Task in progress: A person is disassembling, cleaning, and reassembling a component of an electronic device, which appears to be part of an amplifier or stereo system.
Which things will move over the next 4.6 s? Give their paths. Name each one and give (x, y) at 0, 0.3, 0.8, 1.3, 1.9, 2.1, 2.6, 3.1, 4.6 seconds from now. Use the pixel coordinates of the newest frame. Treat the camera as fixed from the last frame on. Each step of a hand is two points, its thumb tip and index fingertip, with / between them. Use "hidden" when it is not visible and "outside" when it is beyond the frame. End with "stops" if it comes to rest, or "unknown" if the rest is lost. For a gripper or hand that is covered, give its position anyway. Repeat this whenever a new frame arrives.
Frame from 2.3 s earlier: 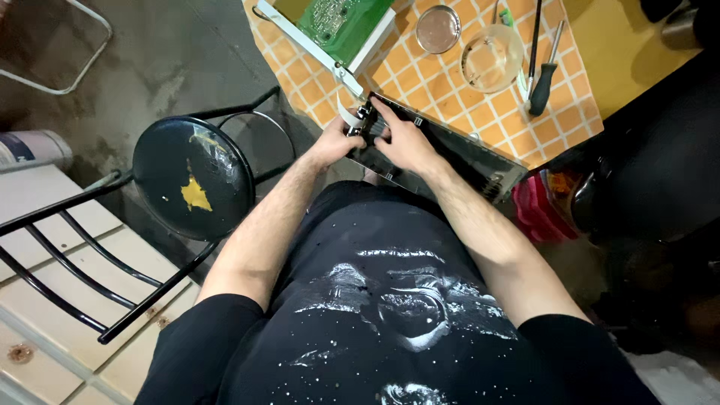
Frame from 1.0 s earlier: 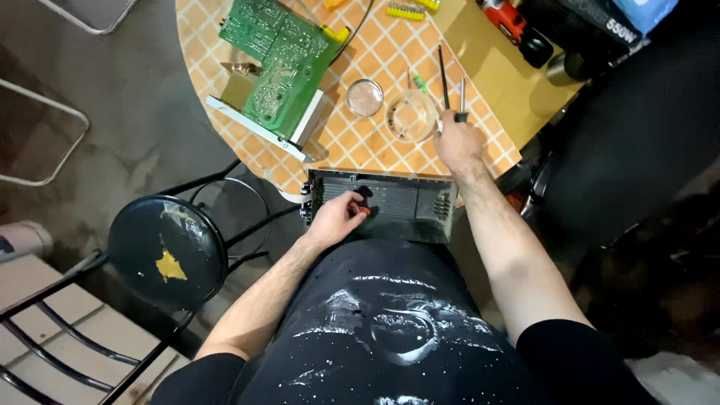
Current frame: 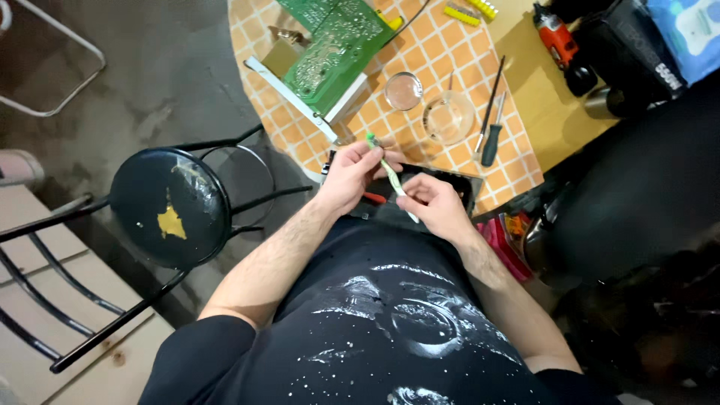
black plastic device casing: (414, 186) (414, 186) (401, 190) (400, 187) (398, 183) (400, 183) (398, 183) (399, 182) (408, 186)
green and white toothbrush: (391, 177) (387, 176) (519, 48) hidden hidden hidden hidden hidden hidden
small orange-handled screwdriver: (372, 197) (372, 197) (372, 197) (373, 175) (359, 176) (360, 181) (353, 190) stops
left hand: (382, 150)/(392, 141) (377, 151)/(386, 142) (381, 168)/(368, 145) (360, 186)/(359, 178) (332, 198)/(316, 187) (333, 196)/(321, 187) (332, 193)/(320, 187) (333, 191)/(323, 183) (339, 191)/(329, 187)
right hand: (399, 200)/(402, 190) (397, 199)/(397, 188) (527, 71)/(517, 96) (412, 166)/(409, 153) (375, 179)/(372, 178) (374, 183)/(375, 182) (363, 194)/(362, 188) (361, 194)/(359, 189) (349, 195)/(362, 191)

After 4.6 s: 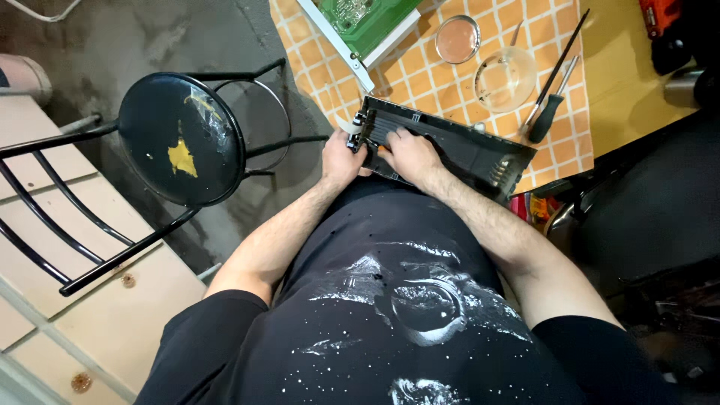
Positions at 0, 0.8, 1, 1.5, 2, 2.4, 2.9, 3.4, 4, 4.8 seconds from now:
right hand: (377, 151)/(392, 147) (392, 152)/(397, 144) (392, 150)/(397, 137) (392, 149)/(394, 143) (386, 149)/(390, 141) (391, 146)/(386, 128) (367, 141)/(366, 141) stops

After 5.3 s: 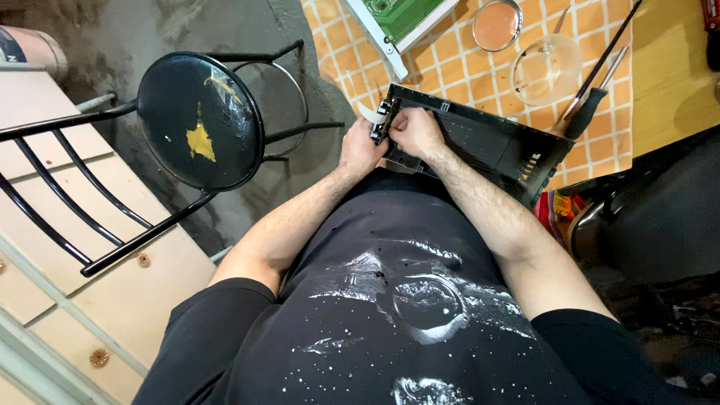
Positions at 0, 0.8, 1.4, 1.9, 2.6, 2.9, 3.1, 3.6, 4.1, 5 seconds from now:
black plastic device casing: (475, 144) (475, 145) (476, 146) (466, 143) (472, 137) (463, 146) (460, 145) (460, 146) (458, 156) (468, 152)
right hand: (391, 133)/(391, 129) (390, 133)/(390, 130) (396, 136)/(398, 133) (479, 98)/(480, 98) (438, 133)/(446, 138) (511, 32)/(497, 32) (502, 31)/(497, 36) (493, 30)/(488, 23) (536, 98)/(543, 117) (383, 149)/(402, 95)

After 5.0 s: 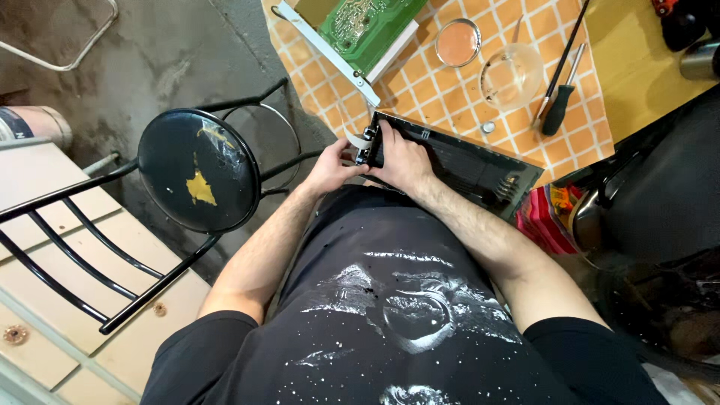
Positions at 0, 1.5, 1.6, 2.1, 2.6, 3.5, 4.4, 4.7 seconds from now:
small brown circuit board with ribbon cable: (367, 144) (375, 149) (375, 148) (377, 151) (376, 149) (375, 148) (379, 149) (384, 152)
left hand: (372, 169)/(362, 143) (368, 173)/(367, 151) (370, 175)/(369, 153) (370, 175)/(372, 156) (367, 173)/(369, 158) (369, 170)/(369, 146) stops
right hand: (371, 173)/(381, 121) (375, 159)/(387, 124) (373, 155)/(386, 123) (371, 158)/(386, 124) (376, 157)/(387, 121) (371, 175)/(382, 112) (382, 168)/(397, 117) (382, 177)/(400, 120)

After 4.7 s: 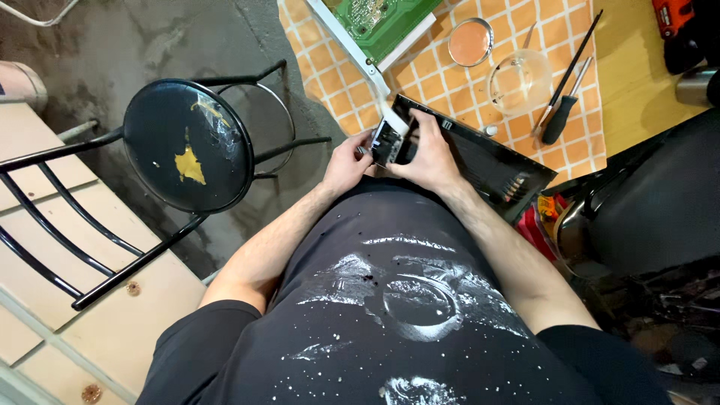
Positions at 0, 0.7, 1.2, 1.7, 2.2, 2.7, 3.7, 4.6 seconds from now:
small brown circuit board with ribbon cable: (389, 142) (422, 154) (422, 149) (421, 158) (433, 163) (451, 181) (420, 188) (407, 187)
silver control knob: (491, 130) (491, 130) (491, 129) (491, 128) (539, 127) (500, 158) (482, 184) (466, 178)
left hand: (371, 153)/(373, 131) (353, 127)/(355, 130) (428, 179)/(421, 131) (416, 185)/(413, 131) (424, 182)/(434, 137) (445, 206)/(456, 154) (419, 212)/(427, 164) (416, 221)/(410, 152)
right hand: (386, 166)/(410, 110) (405, 184)/(441, 118) (454, 165)/(468, 118) (503, 135)/(486, 123) (531, 138)/(533, 120) (515, 162)/(504, 144) (496, 195)/(491, 170) (478, 187)/(473, 165)

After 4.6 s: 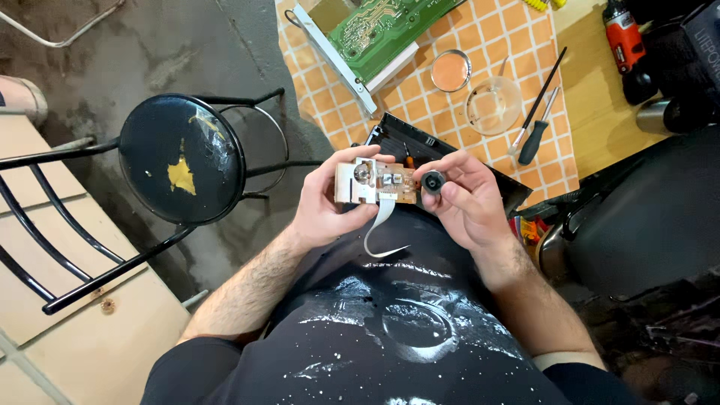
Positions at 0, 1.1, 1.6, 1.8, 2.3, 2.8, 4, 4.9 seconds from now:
small brown circuit board with ribbon cable: (377, 183) (391, 193) (392, 192) (389, 187) (391, 186) (391, 185) (364, 209) (367, 232)
silver control knob: (433, 180) (418, 184) (417, 187) (417, 185) (418, 183) (415, 182) (455, 255) (416, 210)
left hand: (383, 212)/(378, 148) (398, 213)/(391, 166) (397, 203)/(392, 167) (396, 199)/(392, 167) (398, 198)/(393, 166) (398, 195)/(393, 163) (364, 222)/(378, 185) (375, 269)/(373, 202)
right hand: (443, 187)/(439, 167) (420, 189)/(424, 177) (417, 194)/(421, 180) (417, 192)/(417, 171) (423, 184)/(422, 176) (416, 185)/(423, 179) (471, 225)/(444, 229) (427, 222)/(431, 210)

